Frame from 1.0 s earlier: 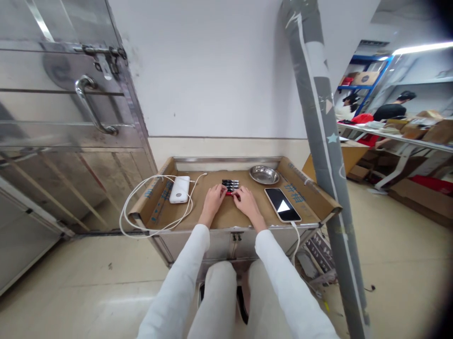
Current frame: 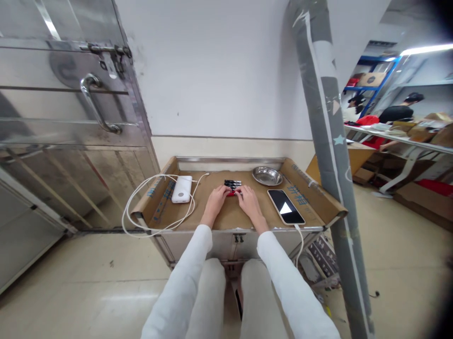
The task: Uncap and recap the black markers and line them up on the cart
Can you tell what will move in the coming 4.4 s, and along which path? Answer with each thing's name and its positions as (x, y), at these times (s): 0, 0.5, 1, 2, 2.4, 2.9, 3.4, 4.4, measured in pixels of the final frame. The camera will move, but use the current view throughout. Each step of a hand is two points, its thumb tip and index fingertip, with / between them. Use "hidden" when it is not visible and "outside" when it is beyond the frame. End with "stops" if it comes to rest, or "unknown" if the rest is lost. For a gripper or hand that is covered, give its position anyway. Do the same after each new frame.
red marker: (231, 193) (233, 192) (233, 193) (233, 191) (214, 189) (211, 189) stops
left hand: (229, 192)/(231, 192) (232, 194)/(234, 194) (233, 197)/(235, 190) (231, 193)/(232, 191) (214, 190)/(217, 189) (225, 194)/(229, 192) (228, 195)/(230, 195) (231, 197)/(232, 198)

